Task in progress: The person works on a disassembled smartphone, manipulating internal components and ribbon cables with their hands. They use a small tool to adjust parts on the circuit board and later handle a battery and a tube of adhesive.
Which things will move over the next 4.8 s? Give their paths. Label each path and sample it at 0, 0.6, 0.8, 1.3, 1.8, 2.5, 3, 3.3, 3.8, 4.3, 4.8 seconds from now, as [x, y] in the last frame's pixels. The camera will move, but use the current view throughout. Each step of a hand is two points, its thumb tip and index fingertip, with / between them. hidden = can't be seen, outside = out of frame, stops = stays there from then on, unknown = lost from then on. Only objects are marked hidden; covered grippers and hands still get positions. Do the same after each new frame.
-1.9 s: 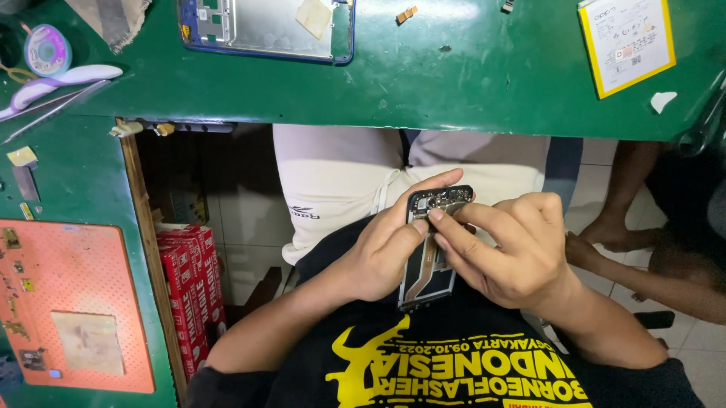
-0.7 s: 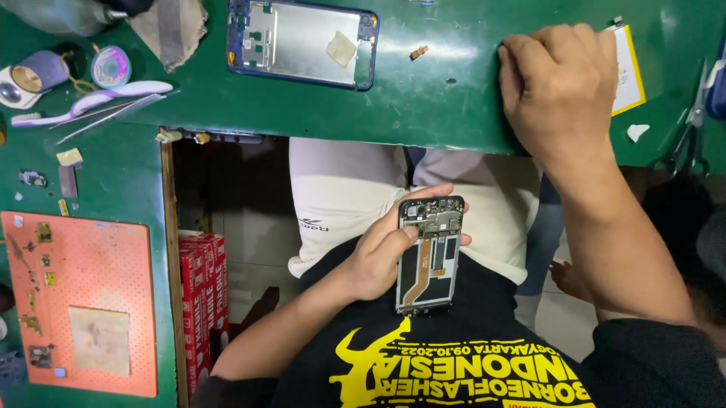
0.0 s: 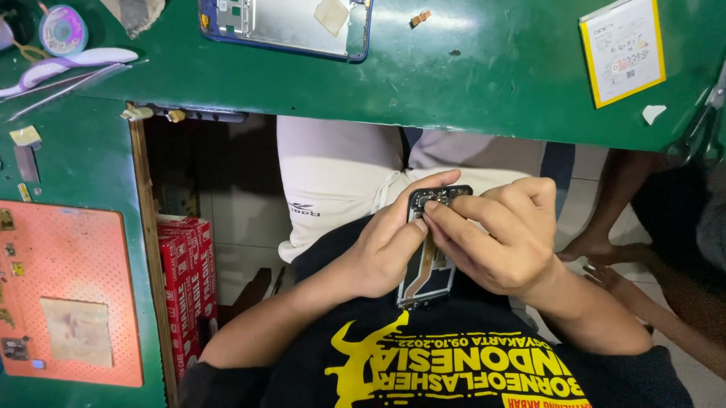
left hand: [424, 216]/[450, 177] [427, 220]/[456, 178] [428, 219]/[457, 178] [429, 224]/[459, 178] [435, 221]/[462, 179] [436, 220]/[463, 178] [435, 225]/[468, 180] [434, 219]/[464, 176] [433, 215]/[456, 172] [424, 223]/[460, 188] [435, 236]/[459, 183]
right hand: [431, 222]/[433, 208] [449, 238]/[438, 220] [449, 238]/[437, 218] [451, 234]/[444, 215] [445, 217]/[443, 204] [439, 207]/[440, 205] [449, 214]/[442, 204] [457, 215]/[452, 205] [445, 246]/[437, 211] [443, 253]/[430, 218] [482, 215]/[478, 196]

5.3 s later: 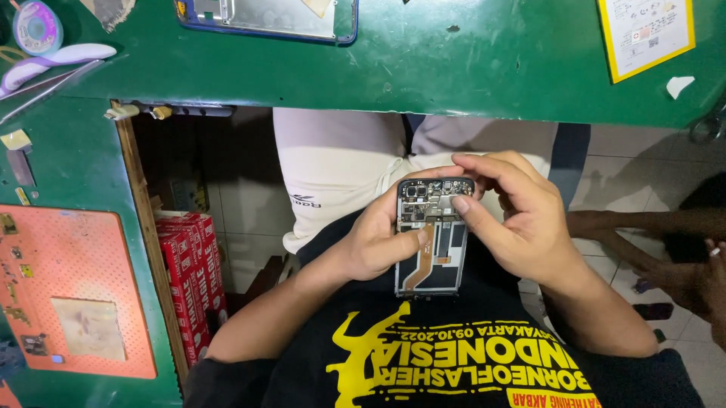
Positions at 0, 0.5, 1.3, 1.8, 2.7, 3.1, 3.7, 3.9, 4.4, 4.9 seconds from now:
opened phone chassis with circuit board: [432, 237] [429, 243] [411, 237] [430, 234] [440, 226] [446, 222] [437, 227] stops
small orange flex cable: outside outside [473, 128] [506, 195] [603, 209] [525, 219] [447, 180] [443, 178] [446, 184] [439, 176]
small camera module: [412, 190] [410, 197] [380, 190] [406, 188] [415, 175] [419, 168] [422, 189] [420, 189] stops
left hand: [435, 230]/[453, 169] [431, 209]/[460, 180] [404, 199]/[425, 162] [429, 200]/[450, 166] [486, 353]/[544, 305] [445, 181]/[464, 147] [436, 203]/[460, 161] [431, 202]/[456, 161] [432, 199]/[459, 165] [427, 195]/[454, 162]
right hand: [456, 198]/[457, 159] [454, 207]/[457, 168] [445, 12]/[453, 13] [503, 213]/[513, 181] [622, 205]/[606, 195] [523, 224]/[537, 211] [452, 197]/[451, 188] [447, 206]/[445, 184] [462, 201]/[458, 188] [446, 212]/[447, 180]

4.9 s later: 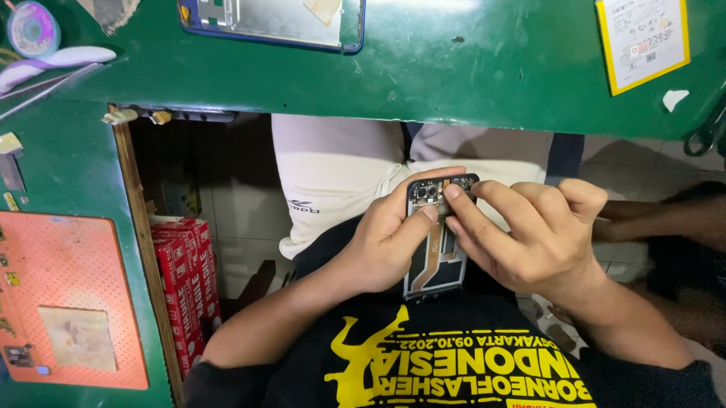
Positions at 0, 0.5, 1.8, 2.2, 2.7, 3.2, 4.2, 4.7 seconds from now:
opened phone chassis with circuit board: [438, 237] [439, 245] [441, 252] [431, 237] [443, 247] [434, 240] [432, 167] [472, 71]
small orange flex cable: [446, 186] [453, 196] hidden [427, 188] [447, 206] [433, 191] [387, 132] [409, 40]
small camera module: [422, 193] [427, 199] [428, 208] [404, 188] [423, 209] [410, 193] [370, 155] hidden
left hand: [432, 204]/[458, 171] [437, 214]/[464, 183] [437, 222]/[460, 193] [419, 203]/[444, 170] [437, 225]/[458, 183] [447, 207]/[451, 179] [418, 172]/[402, 120] [288, 36]/outside
right hand: [451, 221]/[452, 189] [473, 244]/[460, 196] [470, 249]/[457, 201] [514, 223]/[500, 168] [472, 222]/[477, 203] [475, 222]/[468, 192] [435, 220]/[490, 145] [485, 120]/[538, 28]

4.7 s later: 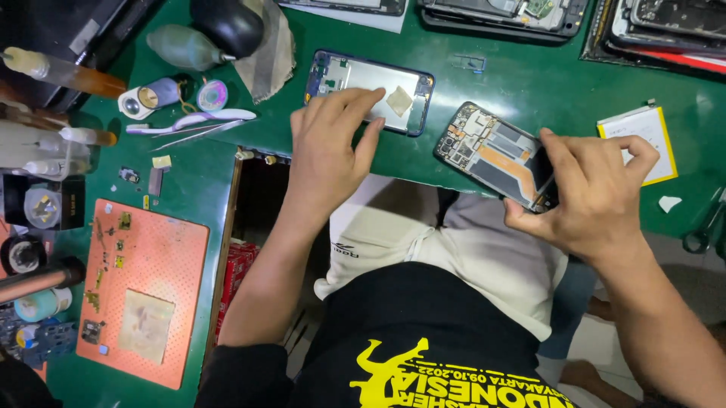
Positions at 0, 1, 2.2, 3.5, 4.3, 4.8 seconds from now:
yellow-edged phone battery: [642, 144] [642, 144] [642, 144] [633, 142] [653, 136] [670, 131]
small orange flex cable: [456, 133] [443, 136] [441, 145] [439, 140] stops
blue phone back housing: [372, 93] [376, 94] [357, 58] stops
left hand: [379, 121]/[381, 95] [368, 77]/[377, 71] [456, 173]/[457, 133] [456, 166]/[449, 119] [460, 165]/[450, 116] [462, 171]/[453, 88]
right hand: [507, 193]/[546, 136] [508, 192]/[530, 132] [504, 190]/[531, 128] [618, 170]/[666, 136] [646, 160]/[682, 138] [658, 155]/[699, 114]

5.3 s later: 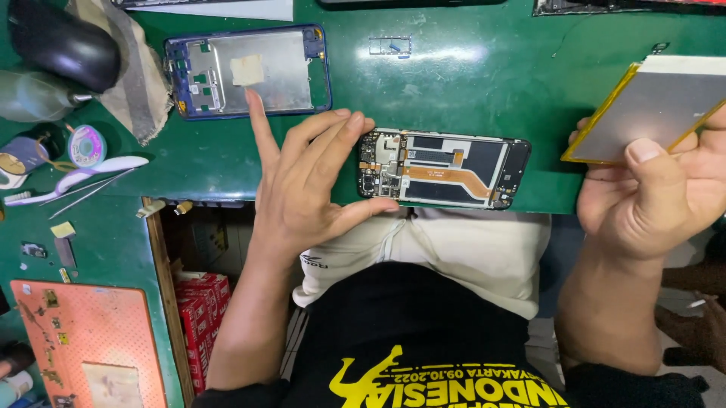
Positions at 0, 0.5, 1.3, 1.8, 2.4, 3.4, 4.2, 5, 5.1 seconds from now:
yellow-edged phone battery: [652, 111] [650, 115] [648, 113] [648, 114] [642, 115] [639, 117] [642, 117] [608, 144] [603, 147]
left hand: [407, 206]/[358, 114] [406, 207]/[359, 119] [408, 203]/[356, 117] [407, 203]/[355, 115] [403, 201]/[354, 116] [405, 204]/[344, 109] [411, 211]/[404, 147] [470, 247]/[463, 178] [471, 249]/[462, 177]
right hand: [644, 147]/[694, 94] [639, 148]/[686, 90] [640, 146]/[680, 98] [640, 147]/[679, 96] [643, 147]/[676, 94] [642, 147]/[679, 100] [641, 150]/[680, 96] [639, 146]/[618, 115] [637, 146]/[616, 117]

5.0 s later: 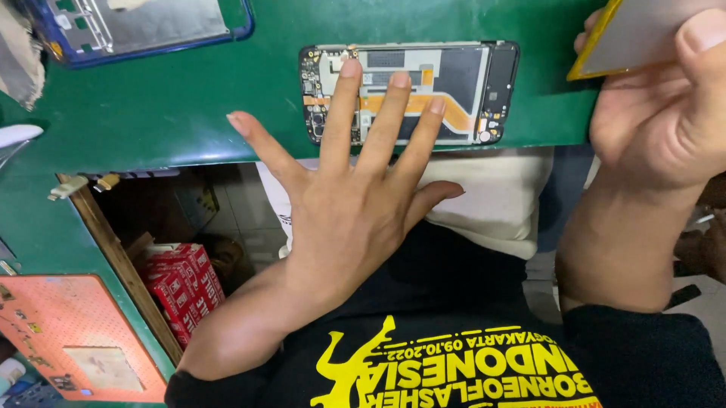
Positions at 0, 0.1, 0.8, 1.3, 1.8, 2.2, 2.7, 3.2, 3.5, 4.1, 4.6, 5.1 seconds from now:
opened phone chassis with circuit board: [408, 94] [408, 94] [408, 94] [408, 94] [408, 94] [408, 94] [408, 94] [417, 92] [429, 99] [406, 103] [402, 119] [402, 119]
yellow-edged phone battery: [647, 32] [639, 38] [641, 37] outside outside outside outside outside [674, 1] outside outside [613, 4]
left hand: [458, 194]/[442, 105] [459, 196]/[441, 104] [470, 195]/[436, 102] [450, 189]/[418, 96] [460, 185]/[422, 96] [495, 164]/[481, 54] [469, 149]/[447, 72] [390, 148]/[343, 9] [388, 151]/[340, 34] [384, 167]/outside [378, 184]/[285, 16] [334, 169]/[274, 70]
right hand: [691, 31]/outside [687, 33]/outside [683, 35]/outside [691, 28]/outside [700, 29]/outside [702, 30]/outside [708, 33]/outside [692, 31]/outside [695, 39]/outside [698, 25]/outside [659, 33]/outside [629, 27]/outside

